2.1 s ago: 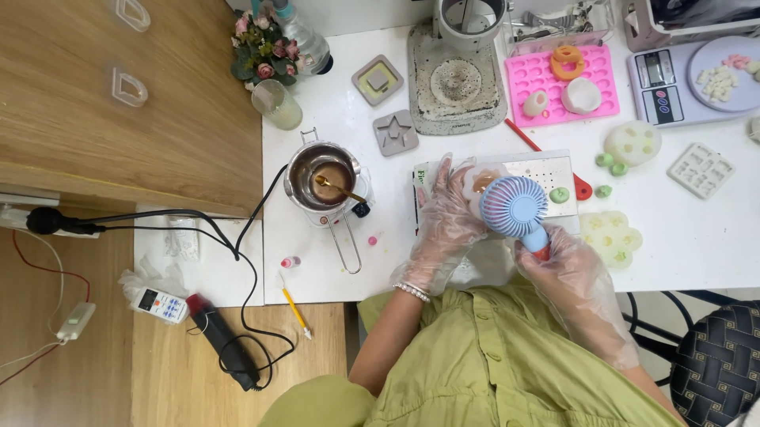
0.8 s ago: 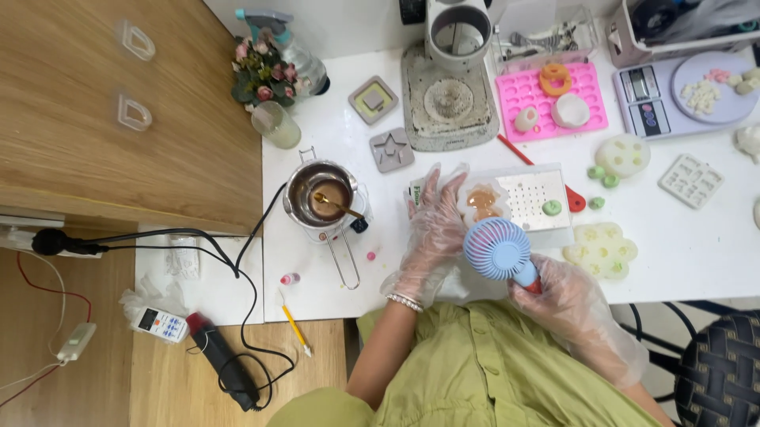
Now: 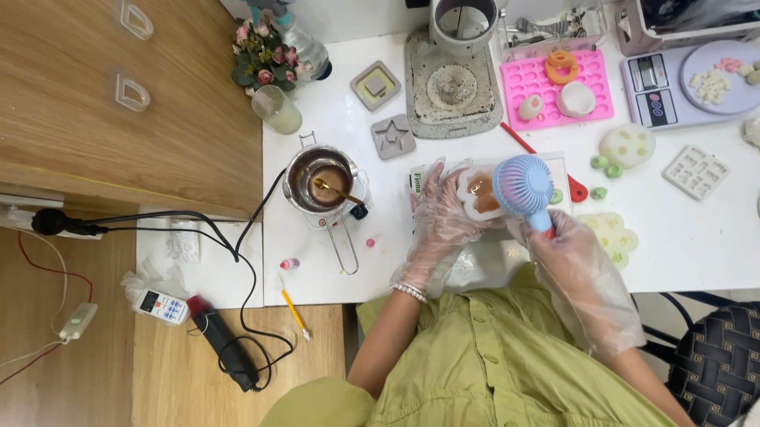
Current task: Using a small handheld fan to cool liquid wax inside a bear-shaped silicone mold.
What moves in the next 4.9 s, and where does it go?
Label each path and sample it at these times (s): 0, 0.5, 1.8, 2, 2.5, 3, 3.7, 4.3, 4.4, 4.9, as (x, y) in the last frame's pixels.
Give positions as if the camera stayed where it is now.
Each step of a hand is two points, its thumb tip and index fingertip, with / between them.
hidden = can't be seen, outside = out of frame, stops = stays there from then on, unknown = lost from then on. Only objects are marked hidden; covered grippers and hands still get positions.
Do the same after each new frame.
small blue handheld fan: (526, 190) (513, 167) (500, 174) (499, 174) (490, 216) (476, 246) (476, 254) (481, 248) (483, 247) (524, 190)
left hand: (504, 229)/(465, 168) (499, 231)/(461, 172) (498, 233)/(458, 173) (500, 233)/(459, 172) (495, 244)/(462, 170) (476, 216)/(461, 172) (498, 233)/(468, 177) (489, 222)/(466, 177) (490, 222)/(467, 177) (506, 244)/(461, 169)
right hand: (523, 227)/(527, 228) (532, 203)/(529, 203) (511, 212)/(517, 211) (507, 216)/(517, 214) (501, 260)/(501, 255) (495, 276)/(499, 255) (490, 283)/(497, 262) (494, 280)/(497, 259) (494, 282)/(499, 258) (525, 230)/(524, 231)

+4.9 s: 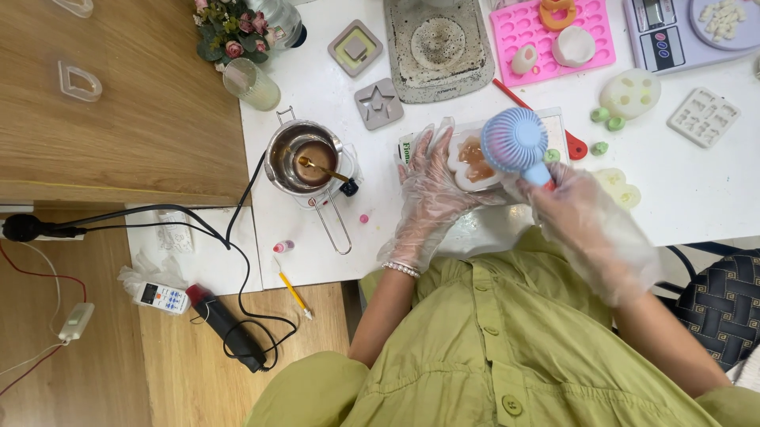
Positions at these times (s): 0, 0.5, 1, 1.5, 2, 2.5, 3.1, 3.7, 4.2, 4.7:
small blue handheld fan: (517, 144) (510, 124) (507, 127) (485, 151) (479, 175) (471, 197) (476, 211) (491, 201) (536, 152) (509, 132)
left hand: (500, 204)/(449, 126) (499, 208)/(443, 132) (501, 204)/(444, 130) (493, 198)/(449, 134) (488, 201)/(445, 131) (478, 193)/(442, 135) (469, 175)/(450, 132) (473, 179)/(449, 132) (497, 192)/(450, 131) (496, 196)/(447, 133)
right hand: (518, 187)/(518, 188) (515, 159)/(521, 168) (518, 170)/(525, 163) (492, 191)/(504, 188) (483, 216)/(491, 219) (487, 243)/(491, 224) (490, 248)/(496, 229) (498, 239)/(508, 224) (530, 194)/(531, 193) (516, 172)/(517, 175)

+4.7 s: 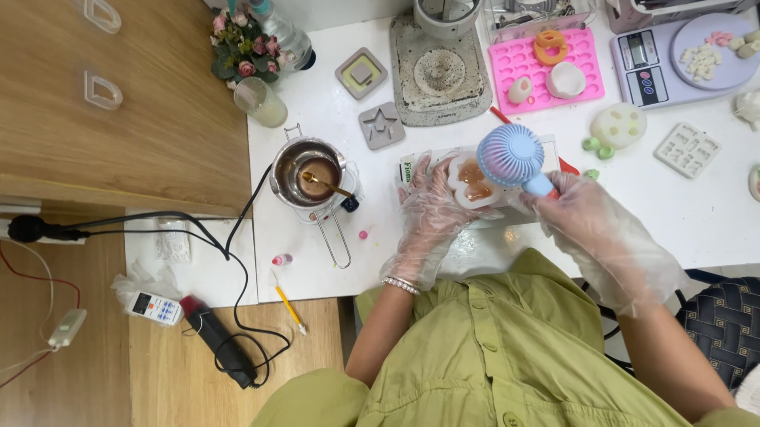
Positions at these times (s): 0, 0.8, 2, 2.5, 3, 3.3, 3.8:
small blue handheld fan: (513, 158) (498, 144) (497, 148) (494, 184) (479, 233) (477, 239) (499, 209)
left hand: (499, 219)/(452, 157) (497, 218)/(452, 157) (498, 218)/(450, 155) (497, 222)/(452, 156) (484, 208)/(457, 159) (483, 211)/(457, 161) (488, 233)/(452, 161)
right hand: (520, 197)/(520, 199) (519, 180)/(521, 174) (514, 184)/(514, 181) (509, 221)/(516, 211) (498, 263)/(497, 249) (498, 268)/(498, 247) (504, 248)/(510, 233)

